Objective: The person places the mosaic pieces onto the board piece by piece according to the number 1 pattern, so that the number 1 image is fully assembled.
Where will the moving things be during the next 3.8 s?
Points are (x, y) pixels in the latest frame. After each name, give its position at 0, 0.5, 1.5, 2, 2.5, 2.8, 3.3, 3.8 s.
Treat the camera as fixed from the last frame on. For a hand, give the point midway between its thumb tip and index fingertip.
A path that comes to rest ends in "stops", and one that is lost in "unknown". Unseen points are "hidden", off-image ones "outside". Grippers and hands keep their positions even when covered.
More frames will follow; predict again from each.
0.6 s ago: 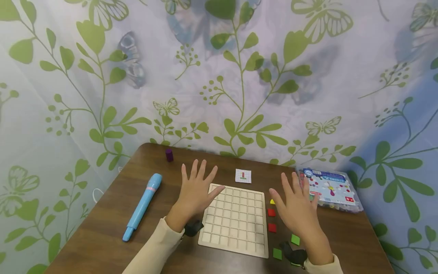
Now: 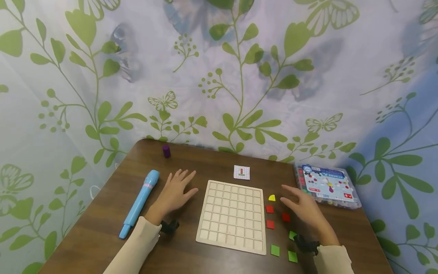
left hand: (199, 181) (207, 186) (211, 205) stops
right hand: (285, 192) (283, 195) (277, 197) stops

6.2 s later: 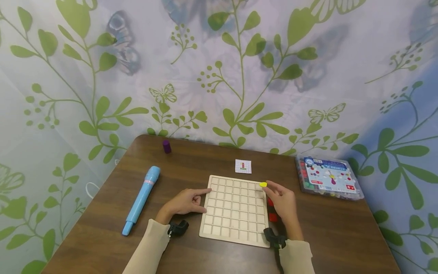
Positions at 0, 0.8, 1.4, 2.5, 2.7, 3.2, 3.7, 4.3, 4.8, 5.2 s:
yellow quarter-circle mosaic piece: (264, 184) (247, 183) (238, 185) (229, 188) stops
right hand: (268, 185) (252, 184) (243, 185) (233, 188) (232, 188) (232, 189) (233, 189) (233, 189) (233, 189) (244, 187)

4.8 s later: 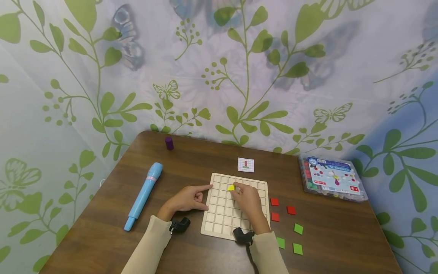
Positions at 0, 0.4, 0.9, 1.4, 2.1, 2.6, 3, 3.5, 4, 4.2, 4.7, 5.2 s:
red square mosaic piece: (274, 202) (274, 202) (274, 202) (274, 202) (274, 202) (275, 202) (275, 202) (274, 201) (275, 200) (276, 199) (274, 195) (263, 189)
right hand: (235, 188) (246, 185) (274, 192) (285, 202) (281, 203) (279, 203) (278, 202) (277, 202) (278, 200) (279, 200) (277, 196) (265, 189)

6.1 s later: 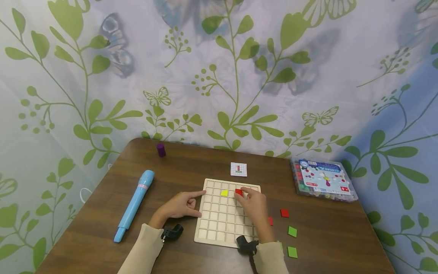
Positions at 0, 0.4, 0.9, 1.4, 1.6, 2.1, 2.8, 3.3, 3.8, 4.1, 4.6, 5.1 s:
right hand: (240, 192) (234, 193) (234, 193) (234, 193) (234, 193) (234, 193) (235, 193) (236, 193) (246, 191) (251, 189) (263, 191) (273, 198)

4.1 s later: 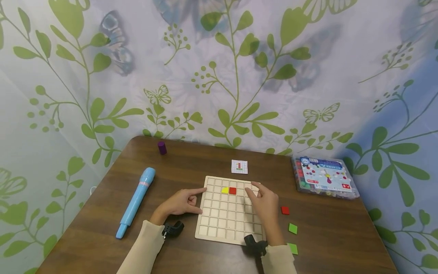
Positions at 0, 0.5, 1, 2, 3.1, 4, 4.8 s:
right hand: (252, 186) (264, 189) (273, 196) (277, 216) stops

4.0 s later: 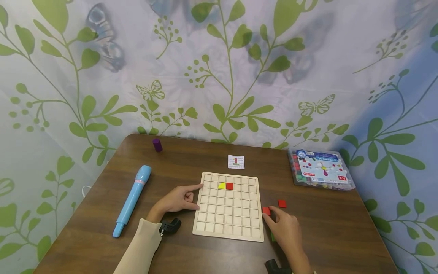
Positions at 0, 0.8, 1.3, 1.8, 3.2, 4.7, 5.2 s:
red square mosaic piece: (266, 211) (267, 210) (266, 209) (261, 208) (232, 194) stops
right hand: (270, 212) (271, 211) (269, 210) (265, 209) (235, 194) stops

